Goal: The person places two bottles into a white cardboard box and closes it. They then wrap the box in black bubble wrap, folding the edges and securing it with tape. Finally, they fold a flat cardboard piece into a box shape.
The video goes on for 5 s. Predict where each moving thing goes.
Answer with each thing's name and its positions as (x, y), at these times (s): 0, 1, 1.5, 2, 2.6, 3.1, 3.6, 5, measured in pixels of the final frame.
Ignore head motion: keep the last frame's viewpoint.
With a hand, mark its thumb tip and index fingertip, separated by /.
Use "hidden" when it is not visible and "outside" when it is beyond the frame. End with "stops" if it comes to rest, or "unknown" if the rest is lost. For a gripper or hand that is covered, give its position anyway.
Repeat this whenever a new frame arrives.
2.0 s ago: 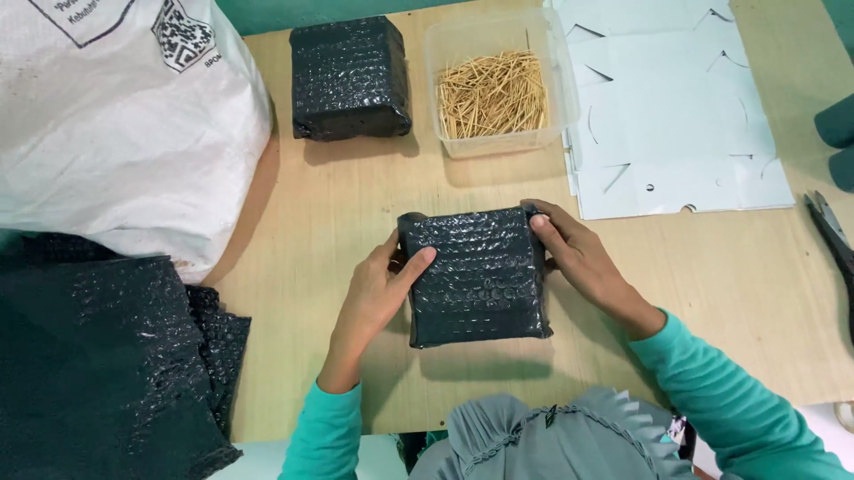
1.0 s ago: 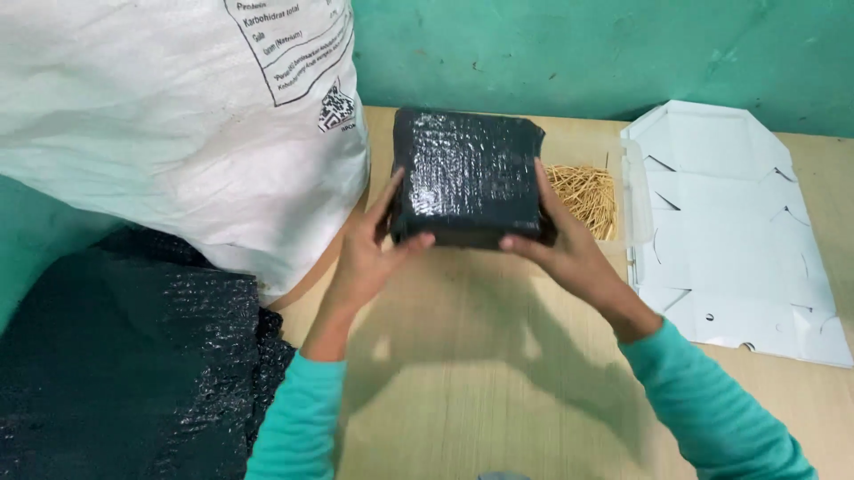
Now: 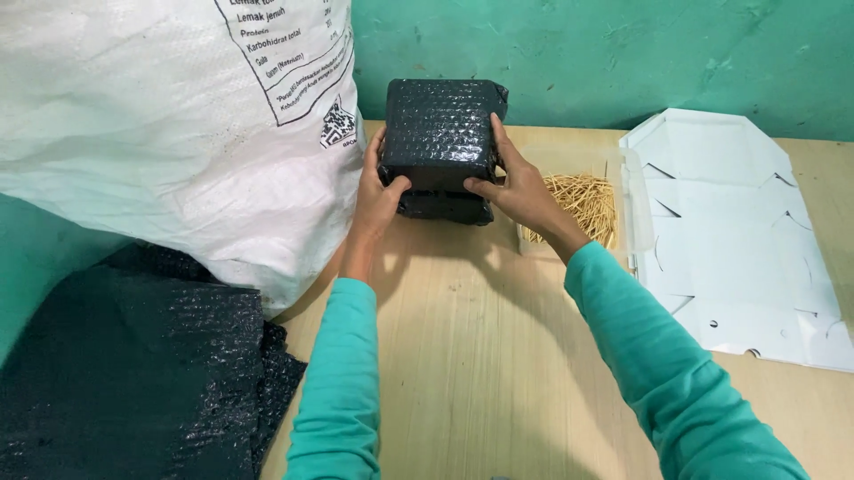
white foldable cardboard box blank: (727, 235) (727, 235) (727, 235) (727, 235) (730, 229) (762, 220) (760, 207) (603, 342)
left hand: (411, 183)/(385, 124) (437, 189)/(433, 140) (425, 188)/(433, 138) (589, 302)/(602, 294) (671, 334)/(671, 315) (796, 343)/(801, 316) (731, 313)/(738, 280) (620, 454)/(654, 461)
right hand: (462, 187)/(493, 114) (459, 194)/(451, 140) (466, 193)/(460, 136) (663, 250)/(680, 201) (719, 338)/(732, 306) (805, 326)/(798, 298) outside (805, 374)/(775, 360)

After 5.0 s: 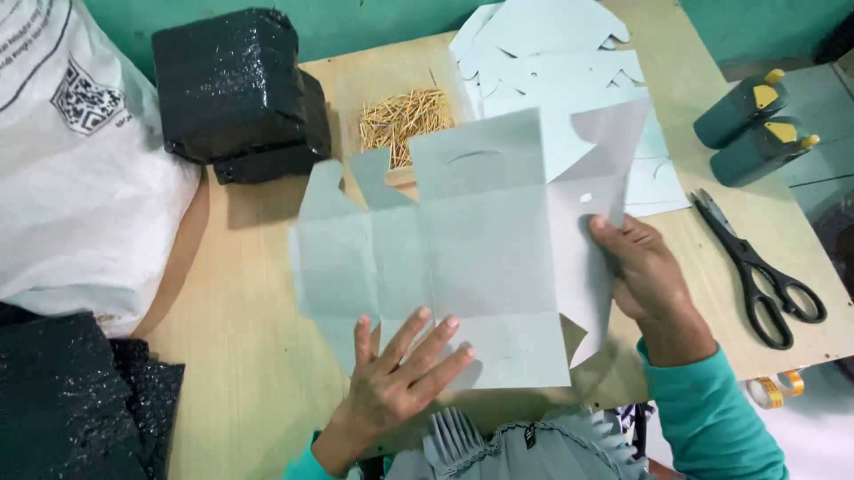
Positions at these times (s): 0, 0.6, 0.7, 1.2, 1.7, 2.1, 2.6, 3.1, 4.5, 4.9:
white foldable cardboard box blank: (447, 253) (405, 308) (403, 308) (402, 310) (398, 309) (398, 306) (398, 306) (388, 305) (394, 297) (393, 294)
left hand: (458, 352)/(472, 350) (447, 377)/(452, 363) (444, 371)/(450, 358) (451, 351)/(445, 359) (454, 352)/(446, 365) (413, 359)/(411, 328) (363, 424)/(355, 392) (379, 382)/(377, 381) (416, 342)/(416, 349) (425, 337)/(431, 342)
right hand: (598, 227)/(581, 222) (564, 336)/(542, 320) (565, 365)/(540, 349) (537, 347)/(521, 346) (476, 351)/(472, 325) (475, 334)/(456, 319) (465, 323)/(454, 312) (470, 336)/(461, 331) (463, 346)/(458, 343) (458, 345)/(457, 336)

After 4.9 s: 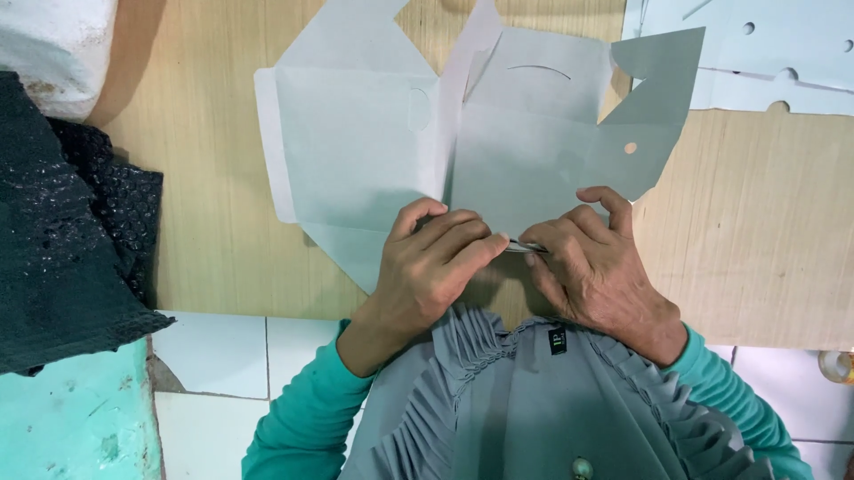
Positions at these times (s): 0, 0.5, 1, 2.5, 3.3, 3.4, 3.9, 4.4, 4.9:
white foldable cardboard box blank: (454, 153) (451, 150) (452, 159) (515, 146) (542, 140) (540, 140) (535, 129) (502, 127) (499, 128)
left hand: (491, 230)/(501, 240) (513, 243)/(524, 215) (439, 245)/(451, 262) (521, 277)/(509, 248) (502, 276)/(493, 266) (498, 261)/(480, 265) (473, 204)/(437, 239) (478, 214)/(449, 245) (429, 285)/(446, 251)
right hand: (528, 247)/(533, 237) (524, 239)/(530, 233) (649, 204)/(642, 199) (621, 215)/(596, 212) (619, 212)/(600, 205) (620, 210)/(602, 204) (568, 208)/(568, 197) (519, 210)/(482, 195) (524, 197)/(488, 191)

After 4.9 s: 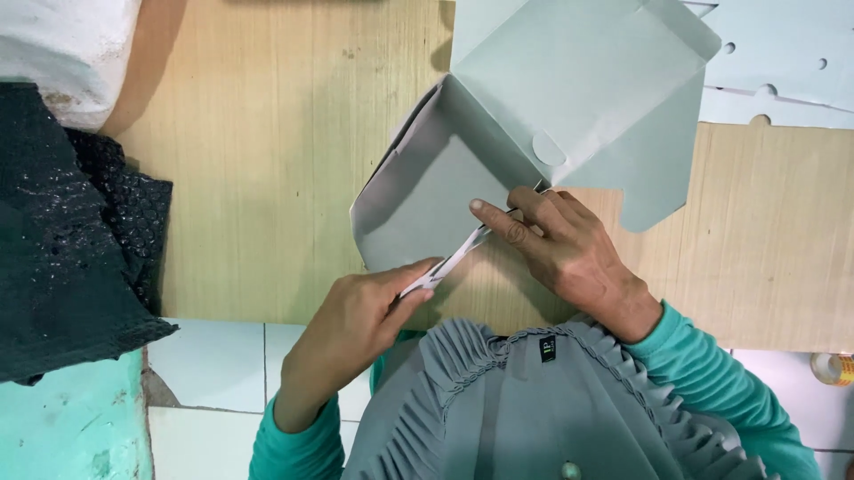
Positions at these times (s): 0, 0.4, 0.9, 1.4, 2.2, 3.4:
white foldable cardboard box blank: (494, 144) (495, 136) (491, 136) (490, 134) (473, 149) (289, 21)
left hand: (428, 293)/(445, 261) (404, 339)/(422, 316) (405, 265)/(410, 258) (417, 259)/(424, 246) (395, 224)/(377, 194) (213, 73)/(213, 24)
right hand: (518, 209)/(484, 203) (523, 203)/(485, 193) (517, 208)/(475, 195) (514, 208)/(470, 197) (514, 245)/(494, 245) (388, 73)/(375, 45)

